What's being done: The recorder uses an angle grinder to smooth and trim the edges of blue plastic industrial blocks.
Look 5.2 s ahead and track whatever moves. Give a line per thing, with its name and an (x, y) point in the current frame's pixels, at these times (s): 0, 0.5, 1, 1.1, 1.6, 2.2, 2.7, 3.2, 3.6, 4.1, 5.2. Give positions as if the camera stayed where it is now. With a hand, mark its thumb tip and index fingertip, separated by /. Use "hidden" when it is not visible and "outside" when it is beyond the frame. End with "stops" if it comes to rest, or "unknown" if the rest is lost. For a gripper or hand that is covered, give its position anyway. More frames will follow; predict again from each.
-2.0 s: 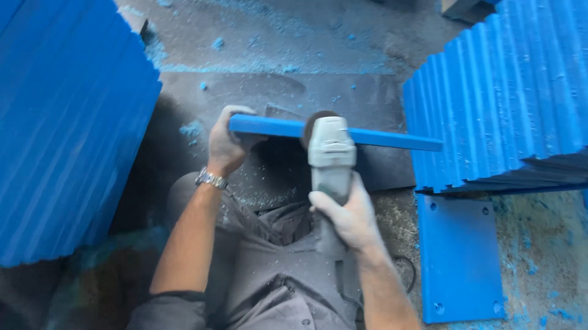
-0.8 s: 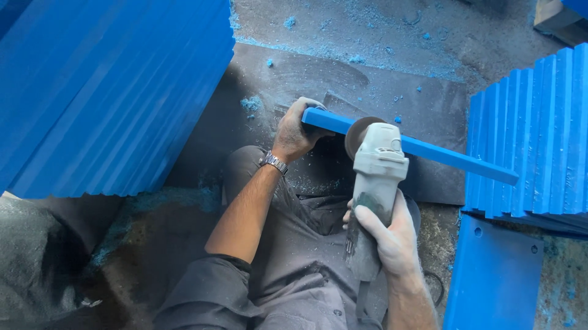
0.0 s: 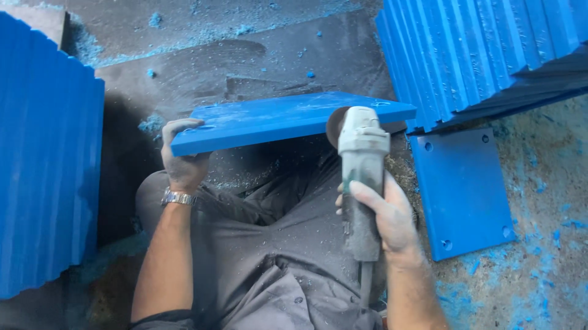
angle grinder: (362, 174) (451, 188) (439, 209) (438, 210) (436, 214) (451, 200) (469, 152) (459, 149) (410, 157) (365, 157) (356, 168)
blue plastic plate with corner holes: (294, 119) (290, 117) (317, 66) (324, 50) (300, 84) (350, 88) (317, 97) (313, 102) (313, 99) (312, 100) (309, 108)
left hand: (216, 140)/(193, 124) (220, 136)/(197, 119) (273, 39)/(244, 12) (316, 3)/outside (384, 49)/(400, 31) (299, 96)/(272, 57) (257, 115)/(215, 98) (258, 119)/(220, 103) (258, 115)/(218, 97) (262, 120)/(221, 96) (260, 122)/(229, 104)
right hand: (353, 188)/(350, 172) (460, 186)/(446, 178) (443, 209)/(430, 200) (443, 212)/(431, 200) (442, 216)/(431, 202) (453, 213)/(442, 188) (464, 166)/(460, 143) (449, 164)/(450, 141) (396, 181)/(398, 151) (361, 184)/(371, 147) (334, 195)/(342, 163)

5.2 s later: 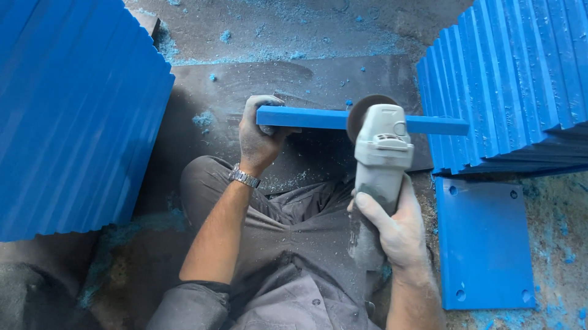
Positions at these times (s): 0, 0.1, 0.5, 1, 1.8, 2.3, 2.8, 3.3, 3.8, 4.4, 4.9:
angle grinder: (379, 179) (376, 180) (308, 177) (301, 182) (310, 211) (488, 219) (484, 261) (465, 248) (454, 264) (454, 244) (459, 246)
blue plastic plate with corner holes: (345, 120) (342, 120) (363, 123) (364, 126) (363, 127) (360, 134) (372, 90) (327, 97) (335, 110) (394, 126) (365, 127)
left hand: (298, 125)/(275, 103) (299, 125)/(276, 103) (294, 126)/(275, 105) (298, 131)/(277, 107) (298, 137)/(278, 116) (305, 145)/(284, 121) (332, 83)/(309, 58) (420, 74)/(428, 60) (433, 111)/(440, 102) (338, 121)/(341, 92) (323, 122)/(321, 101)
right hand: (354, 199)/(366, 173) (357, 199)/(370, 173) (294, 207)/(313, 164) (291, 211)/(309, 170) (302, 234)/(311, 196) (486, 221)/(474, 205) (493, 259)/(472, 251) (474, 247)/(459, 239) (460, 263)/(452, 251) (457, 244)/(447, 231) (465, 271)/(453, 240)

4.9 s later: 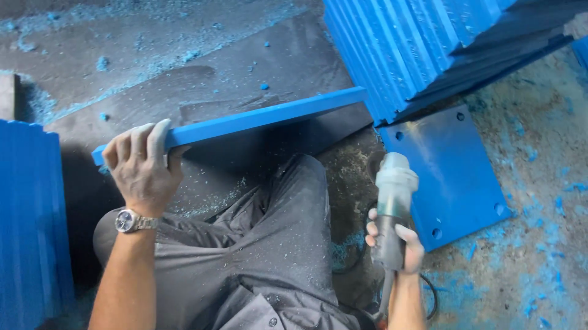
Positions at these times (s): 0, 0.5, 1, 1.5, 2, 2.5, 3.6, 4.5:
angle grinder: (392, 204) (369, 175) (353, 173) (355, 169) hidden hidden hidden (352, 194)
blue plastic plate with corner holes: (239, 128) (239, 118) (247, 107) (252, 130) (268, 168) (96, 192) hidden hidden
left hand: (187, 144)/(167, 126) (171, 143)/(155, 125) (165, 144)/(152, 123) (178, 157)/(120, 168) (200, 217)/(194, 207) outside unknown
right hand: (402, 230)/(387, 199) (361, 195)/(383, 170) (353, 195)/(361, 170) (351, 169)/(354, 162) (342, 174)/(340, 158) (308, 211)/(273, 179) unknown

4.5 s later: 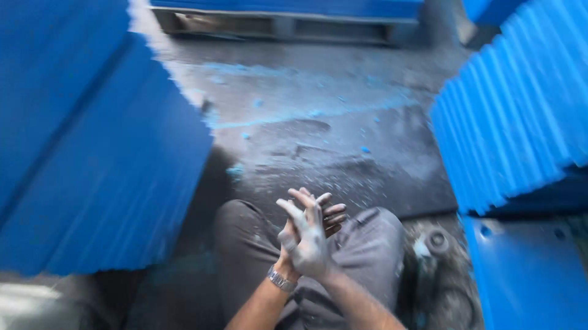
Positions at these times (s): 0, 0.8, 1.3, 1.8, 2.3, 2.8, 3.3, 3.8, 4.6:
blue plastic plate with corner holes: (531, 280) (529, 299) (531, 296) (534, 315) outside outside outside outside (342, 174)
left hand: (294, 209)/(322, 198) (451, 247)/(453, 248) (447, 249)/(448, 248) (449, 252)/(449, 251) (538, 315)/(524, 307) outside/(571, 286) (546, 291)/(534, 283) (550, 260)/(537, 245) (288, 157)/(283, 162)
right hand: (287, 228)/(288, 201) outside outside outside outside outside outside outside (426, 188)/(433, 176)

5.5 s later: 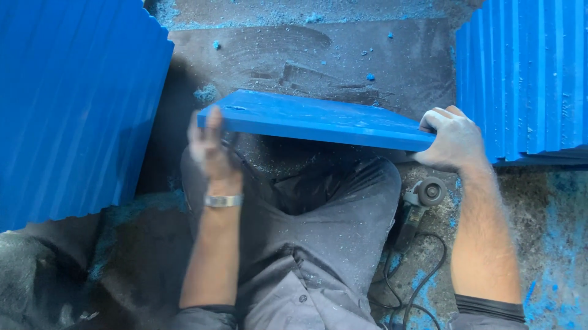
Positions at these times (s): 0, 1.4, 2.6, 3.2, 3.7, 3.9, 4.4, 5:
angle grinder: (413, 213) (413, 213) (425, 216) (424, 218) (548, 238) (551, 243) (530, 228) (513, 222)
blue plastic plate with corner holes: (317, 119) (354, 137) (331, 89) (349, 97) (346, 116) (340, 121) (337, 128) (335, 130)
left hand: (220, 117)/(204, 110) (310, 138)/(302, 120) (265, 98)/(239, 75) (278, 96)/(251, 77) (280, 122)/(254, 98) (280, 128)/(257, 102) (279, 134)/(258, 110) (275, 136)/(255, 112)
right hand: (417, 151)/(426, 134) (580, 136)/(464, 130) (416, 234)/(441, 243) (415, 225)/(427, 230) (552, 281)/(522, 231) (578, 292)/(543, 234) (527, 267)/(533, 224) (506, 261)/(515, 218)

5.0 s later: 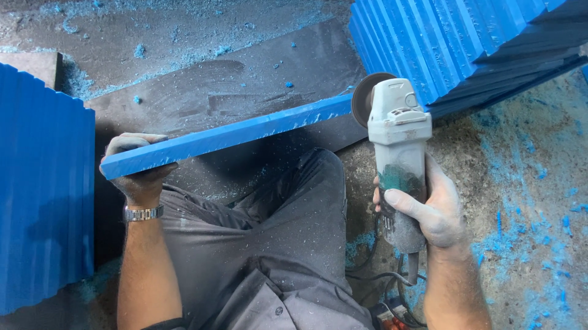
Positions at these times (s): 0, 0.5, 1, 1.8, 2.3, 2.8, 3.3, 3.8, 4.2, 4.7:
angle grinder: (399, 160) (394, 163) (342, 177) (398, 170) (357, 183) (210, 217) (193, 222) (281, 206) (129, 283) (343, 219)
blue plastic plate with corner holes: (234, 136) (238, 134) (231, 136) (232, 133) (244, 132) (255, 127) (255, 128) (249, 133) (263, 136) (251, 147)
left hand: (178, 158)/(150, 143) (184, 158)/(152, 142) (185, 159)/(154, 142) (177, 159)/(146, 142) (188, 151)/(158, 144) (190, 153)/(161, 141) (191, 153)/(165, 142) (197, 159)/(168, 146) (179, 154)/(173, 149) (198, 173)/(171, 161)
right hand: (390, 193)/(392, 156) (382, 195)/(387, 157) (336, 215)/(344, 166) (387, 198)/(388, 165) (356, 213)/(359, 175) (242, 253)/(252, 181) (233, 247)/(242, 179) (288, 230)/(296, 189) (189, 298)/(201, 213) (346, 241)/(340, 203)

